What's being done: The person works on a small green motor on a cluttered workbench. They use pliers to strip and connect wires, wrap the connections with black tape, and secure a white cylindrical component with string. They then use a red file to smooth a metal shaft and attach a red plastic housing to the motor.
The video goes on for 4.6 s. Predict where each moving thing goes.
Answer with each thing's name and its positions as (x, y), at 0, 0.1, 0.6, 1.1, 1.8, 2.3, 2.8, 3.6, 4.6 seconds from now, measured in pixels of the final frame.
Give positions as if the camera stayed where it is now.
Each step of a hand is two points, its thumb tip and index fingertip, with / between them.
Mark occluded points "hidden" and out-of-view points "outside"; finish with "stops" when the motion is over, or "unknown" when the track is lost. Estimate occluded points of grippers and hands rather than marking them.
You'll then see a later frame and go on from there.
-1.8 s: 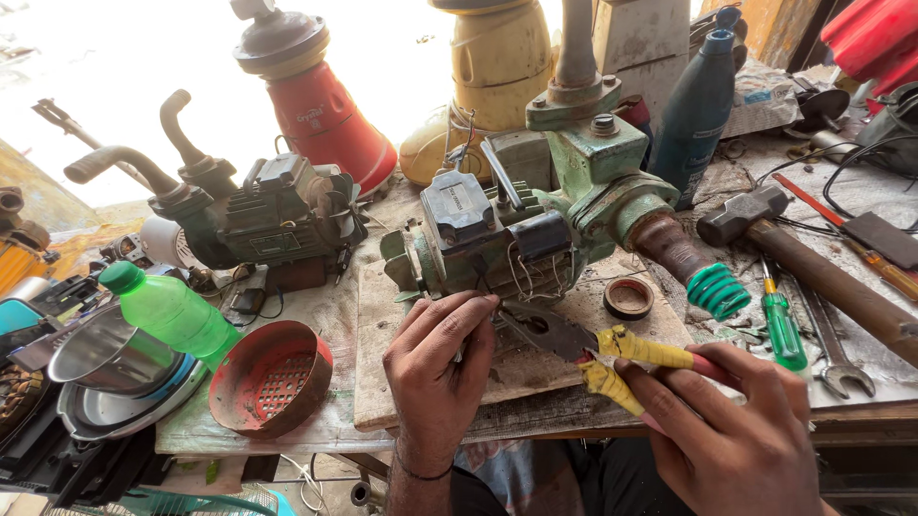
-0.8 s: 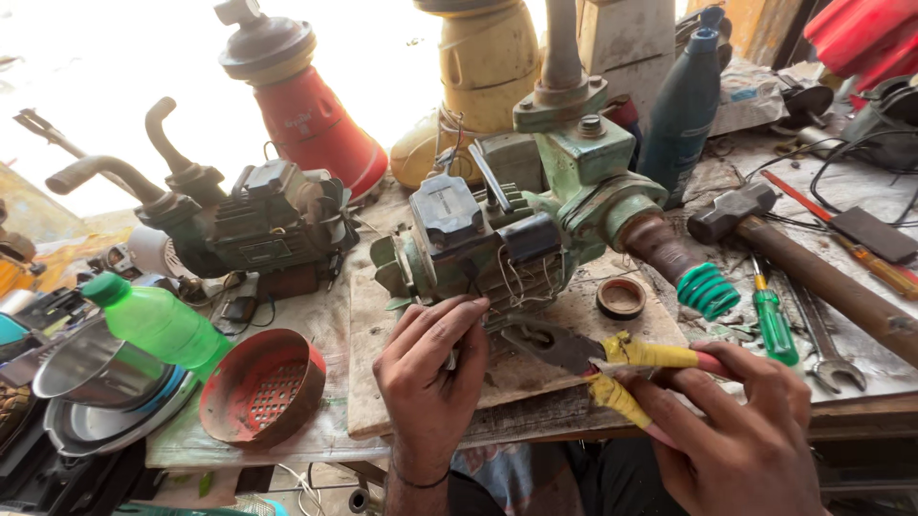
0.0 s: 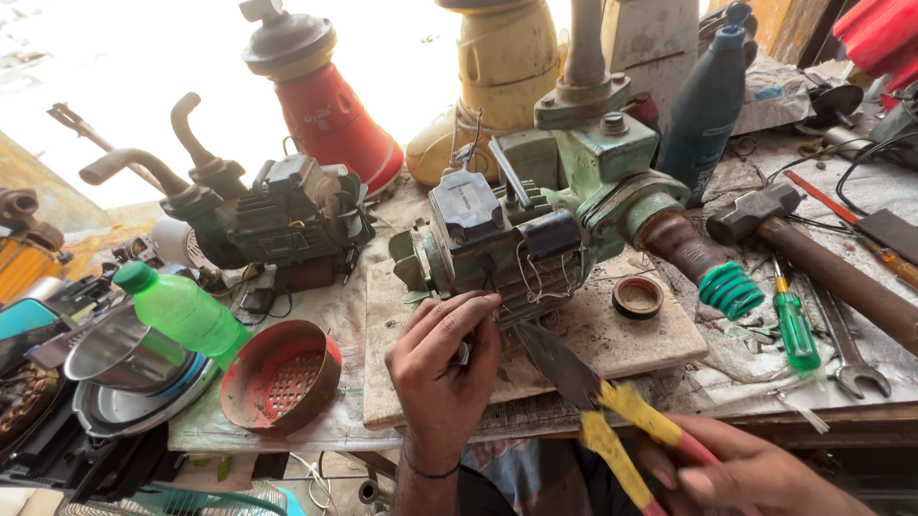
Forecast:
pliers with yellow and red handles: (605, 411) (633, 424) (789, 281) (768, 293) stops
roll of black tape: (637, 297) (637, 297) (637, 297) (633, 297) (565, 396) (523, 391) (514, 393) (516, 390) (537, 370)
black wires: (499, 307) (497, 298) (487, 287) hidden hidden hidden hidden hidden hidden
left hand: (490, 311)/(490, 294) (498, 319)/(490, 299) (483, 299)/(470, 302) (483, 298)/(485, 306) (471, 287)/(487, 300) (461, 294)/(475, 302) (469, 292)/(481, 297) (479, 294)/(487, 301) (462, 287)/(461, 295)
right hand: (683, 469)/(640, 431) (699, 480)/(681, 429) (794, 336)/(816, 325) (654, 339)/(648, 305) (591, 440)/(572, 426) (551, 418)/(536, 400) (545, 412)/(556, 364) (549, 423)/(537, 398) (536, 394)/(540, 373)

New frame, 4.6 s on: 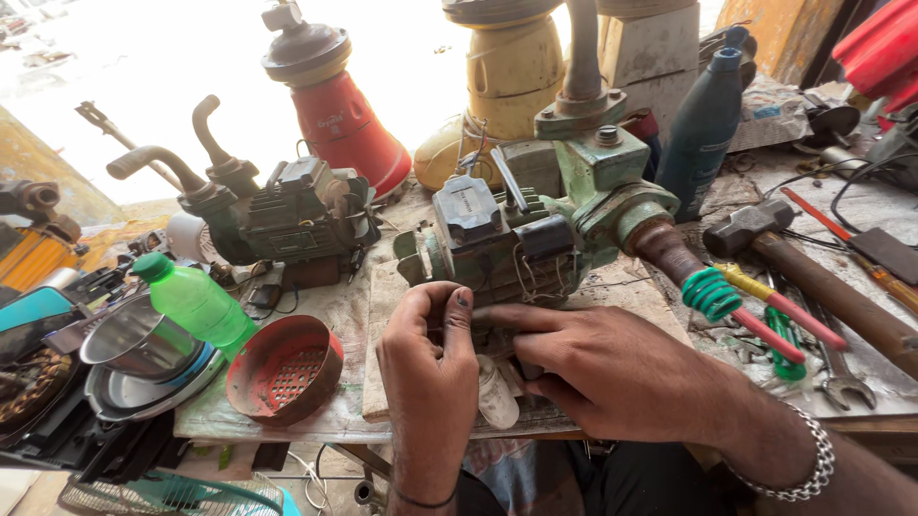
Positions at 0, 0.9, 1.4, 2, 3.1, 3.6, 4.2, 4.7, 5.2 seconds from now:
roll of black tape: (528, 365) (474, 318) (472, 323) (473, 313) (447, 277) (444, 274) (453, 253) (451, 293) (475, 330)
white cylindrical capacitor: (495, 394) (492, 393) hidden hidden hidden hidden (467, 361) (476, 365) (455, 364)
left hand: (462, 288)/(461, 296) (476, 316)/(479, 288) (471, 317)/(462, 295) (469, 312)/(446, 299) (474, 315)/(436, 255) (474, 304)/(433, 245) (463, 274)/(418, 242) (459, 330)/(442, 257) (509, 352)/(477, 280)
right hand: (530, 395)/(535, 375) (544, 324)/(522, 303) (519, 312)/(484, 296) (493, 282)/(487, 264) (510, 278)/(484, 256) (513, 287)/(488, 267) (506, 291)/(477, 274) (488, 292)/(493, 271) (498, 300)/(472, 279)

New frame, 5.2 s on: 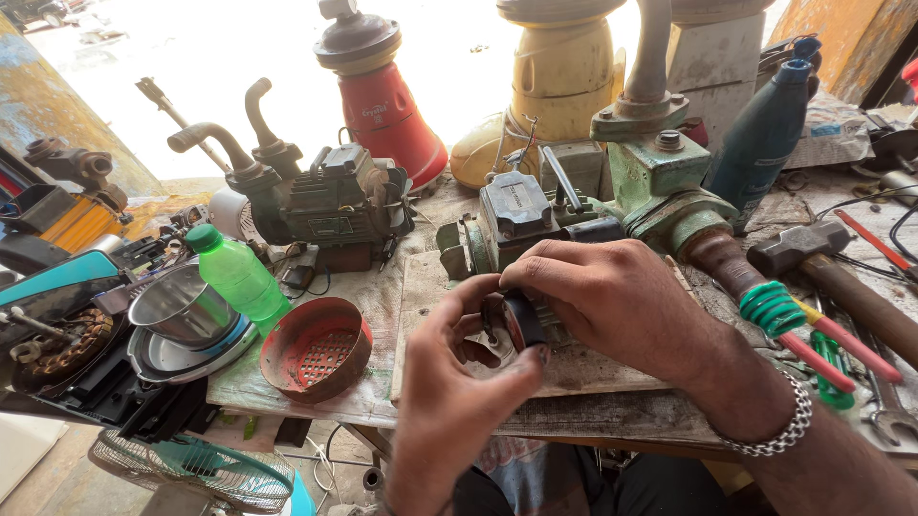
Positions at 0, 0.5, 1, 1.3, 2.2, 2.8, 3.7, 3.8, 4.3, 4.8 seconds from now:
roll of black tape: (519, 324) (517, 320) (506, 319) (489, 272) (537, 305) (523, 310) (513, 306) (515, 309) (534, 304) (495, 290)
white cylindrical capacitor: (485, 358) (491, 347) (495, 360) (502, 363) (518, 369) (514, 378) (502, 384) (503, 386) hidden hidden
black wires: hidden hidden hidden hidden (503, 295) (490, 336) (487, 330) (490, 335) hidden hidden
left hand: (540, 352)/(512, 278) (538, 341)/(489, 269) (517, 333)/(496, 269) (514, 319)/(502, 286) (491, 300)/(495, 289) (499, 277)/(505, 289) (487, 282)/(488, 291) (489, 280)/(487, 290) (522, 292)/(510, 291) (527, 314)/(514, 299)
right hand: (531, 299)/(508, 276) (530, 305)/(513, 280) (525, 291)/(510, 273) (532, 283)/(523, 265) (554, 328)/(554, 296) (545, 337)/(537, 307) (553, 309)/(534, 316) (566, 316)/(536, 316) (546, 333)/(557, 313) (572, 337)/(565, 303)

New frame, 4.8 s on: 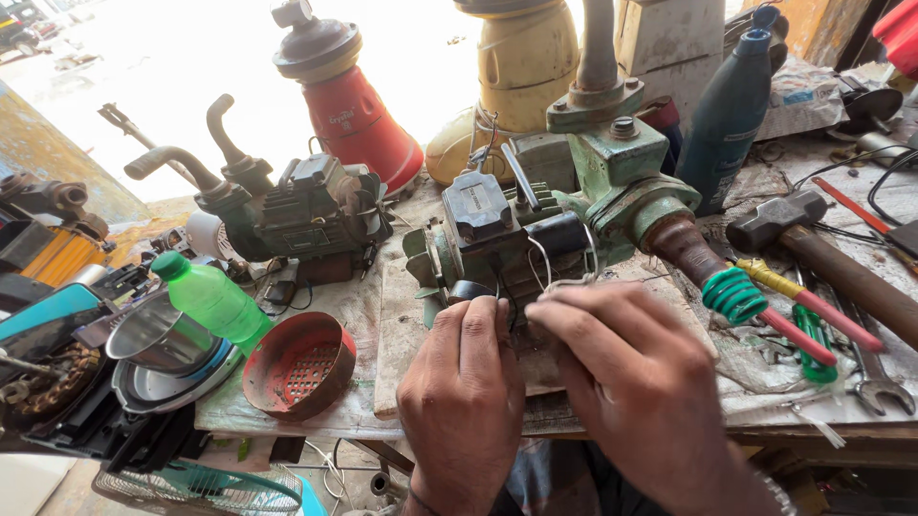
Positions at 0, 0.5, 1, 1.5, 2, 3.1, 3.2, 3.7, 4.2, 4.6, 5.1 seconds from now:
roll of black tape: (470, 292) (472, 273) (474, 253) (552, 326) hidden hidden hidden hidden hidden (744, 252) (744, 252)
white cylindrical capacitor: hidden hidden (491, 373) (482, 373) (492, 380) (486, 397) (482, 392) (477, 401) (496, 420) (512, 403) (573, 369)
black wires: hidden hidden hidden hidden hidden (498, 291) (495, 290) (504, 302) (508, 306) (496, 353) hidden
left hand: (504, 314)/(490, 300) (522, 320)/(499, 304) (465, 295)/(454, 287) (465, 294)/(464, 284) (487, 313)/(485, 293) (470, 280)/(471, 268) (474, 290)/(478, 273) (500, 296)/(504, 300) (493, 297)/(487, 308) (497, 295)/(511, 310) (480, 291)/(469, 285)
right hand: (550, 334)/(538, 301) (467, 296)/(489, 268) (490, 260)/(441, 205) (550, 319)/(547, 286) (519, 333)/(494, 280) (589, 442)/(596, 424) (618, 392)/(628, 384) (711, 259)/(720, 233) (688, 262)/(701, 235) (516, 449)/(533, 368) (575, 397)/(572, 336)

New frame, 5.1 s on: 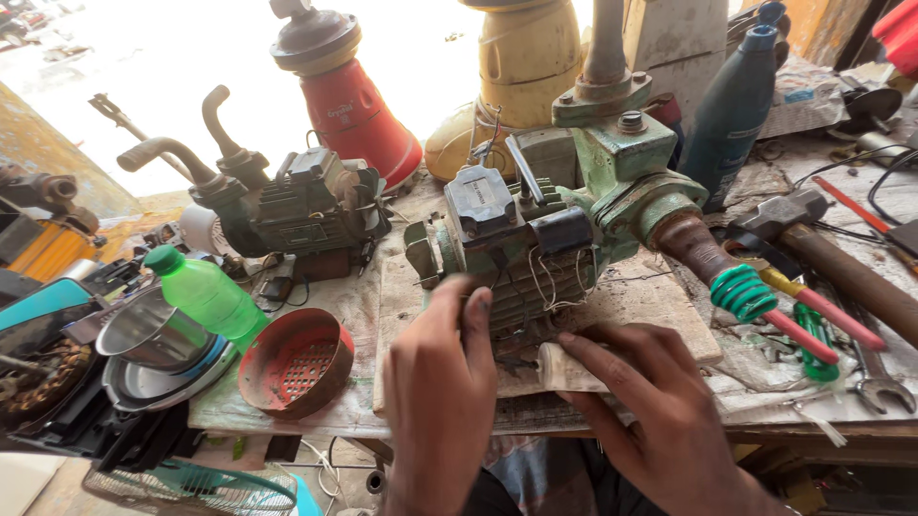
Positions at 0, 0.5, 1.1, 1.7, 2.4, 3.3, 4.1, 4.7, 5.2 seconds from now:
white cylindrical capacitor: (574, 367) (538, 330) (528, 297) (537, 293) (562, 287) stops
black wires: hidden hidden hidden hidden hidden hidden (480, 303) (502, 299) (493, 315)
white string: (556, 287) (556, 287) (570, 290) (573, 290) (572, 297) (580, 296) (569, 293) stops
left hand: (481, 288)/(470, 282) (488, 364)/(504, 293) (508, 335)/(498, 269) (511, 330)/(508, 277) (541, 329)/(514, 274) (534, 330)/(522, 279) (469, 323)/(460, 286) (496, 315)/(484, 299) (481, 310)/(470, 297)
right hand: (576, 395)/(573, 334) (550, 358)/(613, 315) (589, 316)/(603, 273) (589, 314)/(601, 270) (599, 317)/(624, 288) (609, 319)/(628, 283) (588, 312)/(631, 273) (583, 319)/(635, 279) (576, 317)/(629, 277)

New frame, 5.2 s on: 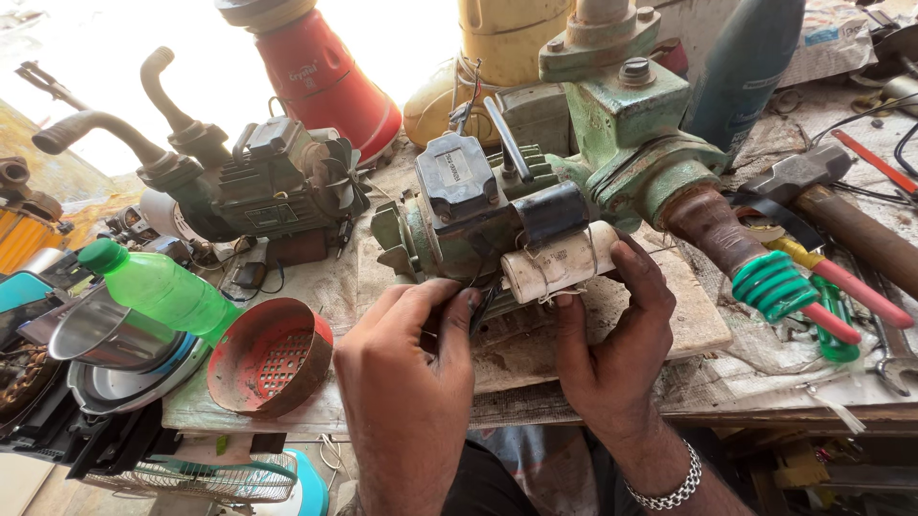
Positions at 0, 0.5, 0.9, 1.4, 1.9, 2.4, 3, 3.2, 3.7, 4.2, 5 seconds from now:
black wires: (480, 301) (468, 301) (462, 295) (463, 298) (459, 291) (467, 292) (476, 266) (513, 272) (477, 252) (475, 263) (478, 276)
left hand: (467, 296)/(455, 281) (481, 321)/(443, 257) (470, 316)/(465, 308) (463, 327)/(445, 288) (446, 324)/(413, 294) (466, 307)/(443, 266) (456, 290)/(431, 239) (503, 311)/(486, 249) (465, 264)/(444, 247) (462, 273)/(451, 241) (488, 305)/(453, 236)
right hand: (571, 296)/(629, 252) (571, 297)/(626, 253) (603, 259)/(598, 218) (616, 257)/(604, 222) (613, 259)/(609, 225) (606, 258)/(592, 220) (603, 263)/(592, 220) (603, 264)/(595, 223) (602, 265)/(594, 226) (605, 260)/(592, 219) (611, 269)/(600, 224)

